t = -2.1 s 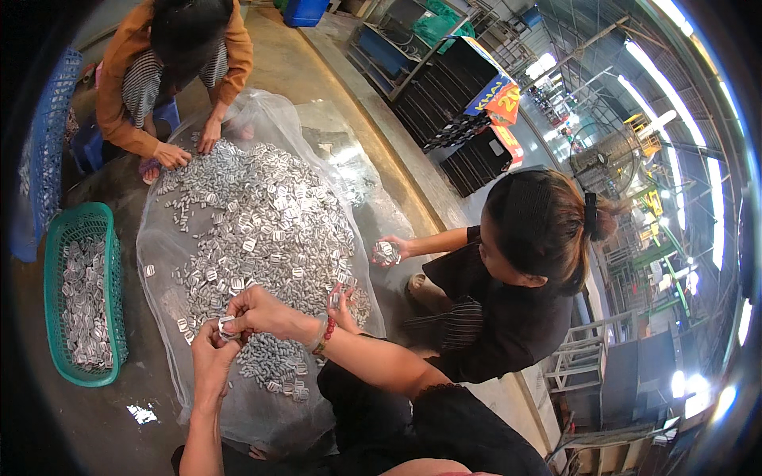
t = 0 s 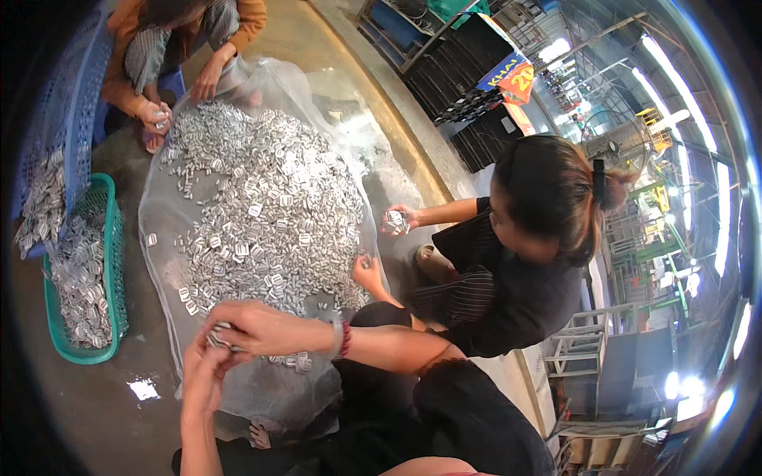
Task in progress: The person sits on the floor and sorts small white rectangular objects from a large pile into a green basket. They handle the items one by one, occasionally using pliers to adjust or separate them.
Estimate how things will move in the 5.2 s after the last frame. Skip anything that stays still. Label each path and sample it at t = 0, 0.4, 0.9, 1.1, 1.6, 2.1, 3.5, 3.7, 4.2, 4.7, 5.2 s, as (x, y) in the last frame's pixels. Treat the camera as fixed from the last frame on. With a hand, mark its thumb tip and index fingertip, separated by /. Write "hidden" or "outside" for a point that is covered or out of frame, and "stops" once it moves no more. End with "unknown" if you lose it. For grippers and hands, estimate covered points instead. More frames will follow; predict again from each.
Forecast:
interlocked silver metal buckles: (219, 337) (203, 318) (233, 298) (224, 283) (246, 325) (253, 325) (245, 314) (241, 302) (235, 293) (225, 291) (221, 286)
left hand: (230, 353)/(231, 336) (201, 327)/(212, 324) (223, 310)/(225, 286) (238, 302)/(212, 284) (258, 349)/(239, 326) (266, 339)/(243, 336) (247, 333)/(239, 308) (240, 322)/(212, 283) (251, 314)/(228, 286) (243, 302)/(213, 284) (231, 306)/(213, 273)
right hand: (233, 353)/(218, 339) (229, 347)/(201, 332) (238, 284)/(227, 274) (234, 277)/(228, 266) (252, 327)/(236, 316) (262, 322)/(251, 318) (250, 305)/(245, 301) (236, 295)/(228, 294) (241, 289)/(227, 284) (225, 272)/(224, 284) (229, 286)/(216, 275)

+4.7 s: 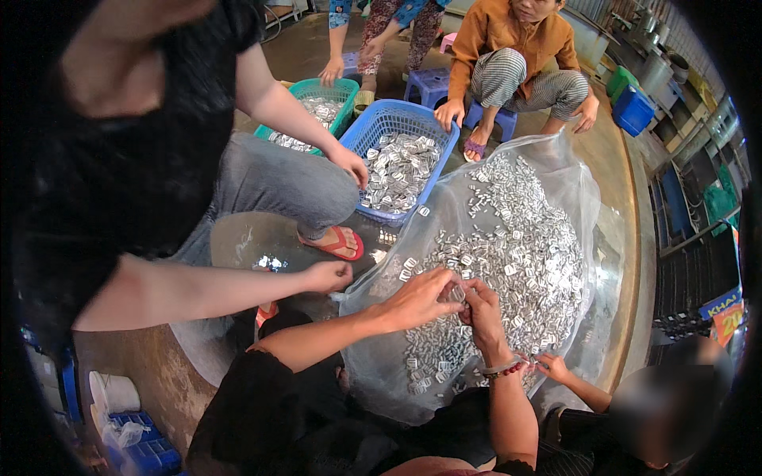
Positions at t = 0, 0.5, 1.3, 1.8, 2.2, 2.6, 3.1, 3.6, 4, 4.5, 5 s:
interlocked silver metal buckles: (456, 293) (464, 287) (465, 318) (494, 312) (472, 303) (465, 314) (467, 316) (465, 316) (467, 314) (469, 305) (452, 299)
left hand: (460, 310)/(454, 281) (457, 303)/(466, 277) (455, 330)/(463, 306) (443, 326)/(460, 294) (464, 323)/(473, 295) (453, 332)/(465, 309) (452, 330)/(470, 305) (457, 335)/(463, 310) (455, 333)/(463, 311) (466, 322)/(462, 305) (446, 298)/(436, 295)
right hand: (467, 284)/(457, 289) (468, 292)/(468, 279) (461, 323)/(466, 313) (496, 316)/(501, 304) (467, 312)/(470, 299) (462, 320)/(463, 308) (466, 322)/(467, 311) (462, 322)/(466, 310) (466, 319)/(471, 305) (474, 301)/(472, 294) (452, 311)/(457, 298)

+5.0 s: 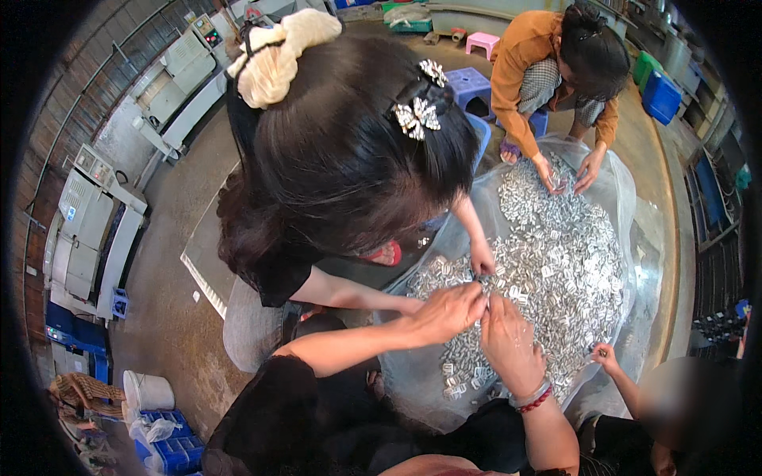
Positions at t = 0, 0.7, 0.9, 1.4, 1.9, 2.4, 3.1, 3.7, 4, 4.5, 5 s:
interlocked silver metal buckles: (487, 302) (507, 302) (508, 296) hidden hidden hidden hidden hidden hidden (489, 278) (506, 301)
left hand: (481, 301)/(472, 298) (501, 321)/(513, 288) (504, 313)/(509, 281) (500, 309)/(495, 293) (525, 312)/(515, 289) (535, 301)/(525, 279) (543, 318)/(531, 297) (526, 288)/(517, 272) (515, 292)/(505, 271) (495, 292)/(489, 273) (502, 302)/(500, 293)
right hand: (488, 314)/(492, 301) (512, 304)/(507, 296) (516, 299)/(513, 301) (521, 298)/(517, 281) (509, 302)/(513, 295) (500, 301)/(500, 291) (527, 310)/(523, 301) (510, 297)/(507, 299) (499, 302)/(500, 300) (498, 280)/(502, 286) (509, 303)/(506, 315)

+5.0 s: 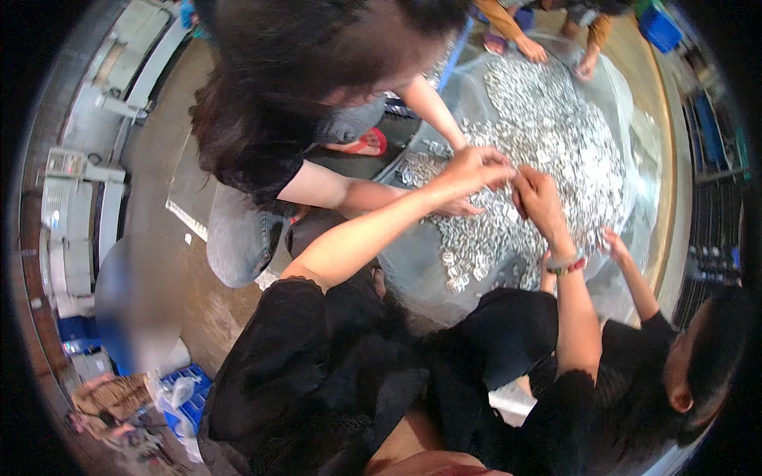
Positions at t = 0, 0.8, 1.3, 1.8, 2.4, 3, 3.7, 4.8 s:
interlocked silver metal buckles: (513, 175) (499, 172) (506, 190) (507, 156) (504, 166) (502, 168) (477, 209) (474, 196)
left hand: (509, 174)/(506, 168) (496, 179)/(498, 160) (511, 209)/(494, 181) (510, 172)/(506, 148) (494, 180)/(497, 155) (496, 189)/(497, 153) (479, 235)/(472, 203) (459, 209)/(479, 179)
right hand: (517, 176)/(515, 190) (499, 184)/(500, 180) (513, 195)/(513, 199) (520, 160)/(513, 155) (511, 176)/(511, 159) (509, 180)/(508, 161) (485, 216)/(485, 204) (479, 208)/(480, 203)

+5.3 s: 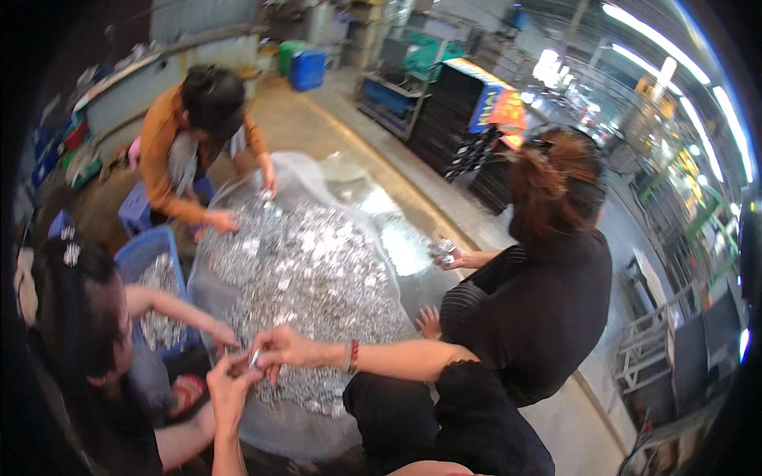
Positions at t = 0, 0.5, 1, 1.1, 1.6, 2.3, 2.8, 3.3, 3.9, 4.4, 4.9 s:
interlocked silver metal buckles: (254, 359) (283, 364) (280, 352) (281, 356) (278, 360) (265, 351) (271, 364) (270, 359) (264, 357) (263, 359) (271, 379)
left hand: (257, 372)/(248, 354) (286, 378)/(279, 359) (292, 369)/(272, 352) (294, 373)/(270, 359) (292, 371)/(266, 363) (277, 366)/(259, 345) (281, 378)/(263, 363) (276, 375)/(267, 351) (268, 370)/(254, 347) (270, 370)/(258, 343) (281, 389)/(270, 374)
right hand: (262, 359)/(259, 358) (284, 364)/(285, 361) (280, 349)/(280, 349) (281, 353)/(280, 352) (276, 350)/(270, 353) (268, 345)/(267, 345) (274, 363)/(272, 358) (271, 362)/(270, 359) (275, 357)/(270, 355) (277, 362)/(268, 359) (292, 376)/(279, 374)

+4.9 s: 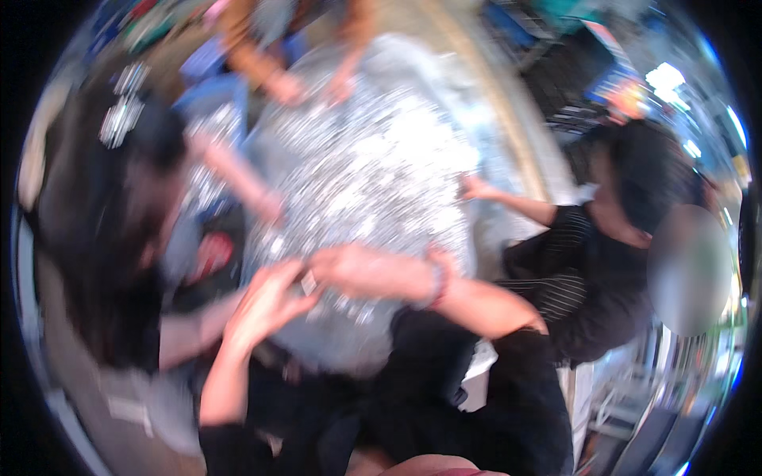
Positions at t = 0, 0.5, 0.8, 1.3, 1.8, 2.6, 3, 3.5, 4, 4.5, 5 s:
interlocked silver metal buckles: (308, 283) (297, 267) (321, 228) (326, 231) (330, 235) (328, 238) (331, 244) (326, 231) (339, 219) (330, 239) (331, 239)
left hand: (318, 297)/(308, 275) (297, 280)/(295, 259) (290, 268)/(288, 239) (293, 264)/(293, 232) (341, 259)/(324, 225) (335, 262)/(317, 230) (344, 263)/(323, 230) (328, 251)/(315, 218) (328, 249)/(310, 197) (337, 262)/(321, 226) (331, 266)/(319, 223)
right hand: (335, 285)/(321, 280) (315, 281)/(312, 269) (325, 233)/(324, 228) (307, 254)/(295, 230) (343, 229)/(335, 203) (340, 236)/(340, 212) (343, 236)/(340, 228) (339, 222)/(331, 217) (349, 220)/(342, 198) (343, 240)/(340, 225) (347, 243)/(339, 231)

